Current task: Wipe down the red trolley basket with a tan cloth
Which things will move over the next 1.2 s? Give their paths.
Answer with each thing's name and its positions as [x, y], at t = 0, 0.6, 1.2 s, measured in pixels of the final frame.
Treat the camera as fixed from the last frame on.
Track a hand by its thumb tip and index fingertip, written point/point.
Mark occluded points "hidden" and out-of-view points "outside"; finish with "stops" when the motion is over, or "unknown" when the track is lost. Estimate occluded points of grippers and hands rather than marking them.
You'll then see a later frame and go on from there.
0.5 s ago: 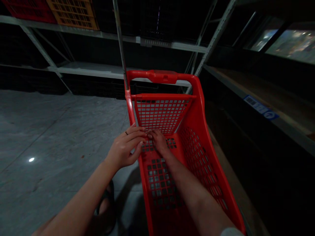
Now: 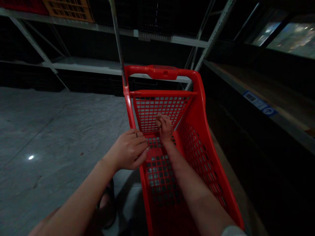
red shopping trolley: [170, 144] [171, 151] [169, 146]
tan cloth: [158, 122] [162, 130] [164, 136]
left hand: [148, 149]/[144, 153] [145, 152]/[144, 156] [139, 154]/[149, 151]
right hand: [163, 121]/[158, 116] [169, 128]/[164, 124] [170, 136]/[167, 132]

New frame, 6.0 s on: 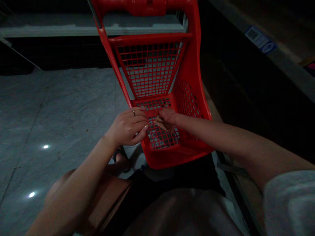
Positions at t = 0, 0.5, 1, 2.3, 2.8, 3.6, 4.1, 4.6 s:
red shopping trolley: [157, 92] [158, 92] [158, 94] [165, 93] [162, 95] [164, 93] [169, 110] [164, 101]
tan cloth: hidden hidden [169, 142] hidden [174, 141] [190, 145] [175, 88] [194, 41]
left hand: [145, 126]/[149, 127] [145, 124]/[148, 126] [146, 122]/[144, 124] [149, 118]/[148, 123] [154, 138]/[154, 142] [160, 138]/[163, 132] [168, 81]/[172, 73] [193, 49]/[196, 36]

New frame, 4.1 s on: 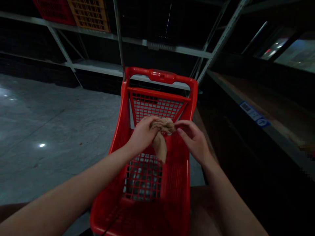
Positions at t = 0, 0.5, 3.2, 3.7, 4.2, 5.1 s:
red shopping trolley: [150, 154] [151, 142] [152, 137] [152, 140] [157, 125] [166, 117]
tan cloth: [161, 134] [186, 102] [173, 195] [158, 195] [161, 189] [165, 179]
left hand: [156, 127]/[162, 121] [186, 107]/[188, 100] [182, 192]/[184, 188] [157, 210]/[161, 204] unknown
right hand: [178, 129]/[176, 126] [190, 126]/[189, 117] [179, 151]/[172, 147] [181, 150]/[171, 147] [184, 139]/[177, 138] [194, 144]/[186, 141]

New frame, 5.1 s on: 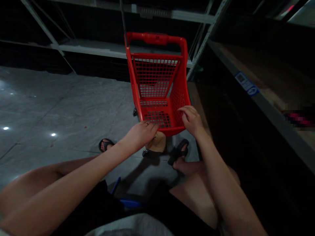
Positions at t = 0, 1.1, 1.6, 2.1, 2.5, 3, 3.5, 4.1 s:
red shopping trolley: [157, 92] [147, 79] [133, 74] [124, 75] [120, 76] [122, 75] [122, 74] [120, 75]
tan cloth: [157, 142] [161, 112] [172, 94] [141, 118] [158, 97] [164, 91] [156, 110] [157, 108]
left hand: [153, 131]/[157, 128] [160, 111]/[163, 103] [150, 107]/[150, 100] [143, 105]/[141, 107] [142, 105]/[142, 106] [141, 107]/[141, 107] [136, 104]/[138, 101] [129, 96]/[127, 97]
right hand: [183, 114]/[176, 112] [165, 110]/[165, 111] [176, 96]/[179, 94] [146, 115]/[147, 115] [157, 97]/[159, 94] [160, 94]/[163, 90] [155, 109]/[157, 107] [153, 111]/[156, 107]

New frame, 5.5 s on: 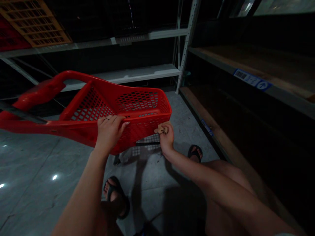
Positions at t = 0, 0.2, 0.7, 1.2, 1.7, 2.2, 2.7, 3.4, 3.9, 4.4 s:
red shopping trolley: [111, 115] [110, 116] [103, 114] [106, 115] [103, 118] [103, 122] [100, 124] stops
tan cloth: [162, 128] [169, 114] [159, 130] [151, 140] [159, 115] [147, 135] [140, 151] [126, 159] [119, 148] [114, 149]
left hand: [127, 122]/[125, 120] [130, 124]/[127, 120] [131, 124]/[129, 119] [132, 125]/[129, 120] [130, 124]/[130, 122] [126, 128]/[131, 123] [105, 128]/[99, 129] [107, 132]/[101, 132] [105, 132]/[101, 131] [90, 137]/[87, 129]
right hand: [162, 132]/[163, 126] [167, 121]/[166, 113] [160, 132]/[158, 128] [155, 141]/[152, 139] [159, 123]/[155, 116] [152, 136]/[142, 129] [143, 150]/[137, 152] [128, 158]/[124, 159] [122, 150]/[114, 149] [117, 151]/[110, 150]

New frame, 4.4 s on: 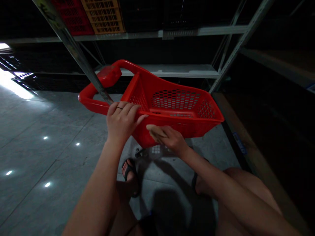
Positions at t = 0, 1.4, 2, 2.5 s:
red shopping trolley: [157, 108] [181, 102] [176, 98] [179, 99]
tan cloth: [156, 133] [162, 136] [156, 105] [179, 100]
left hand: [147, 116]/[144, 109] [150, 106]/[146, 99] [142, 102]/[141, 99] [155, 102]/[153, 98]
right hand: [158, 136]/[152, 133] [163, 138]/[158, 135] [158, 112]/[154, 102] [177, 106]/[176, 95]

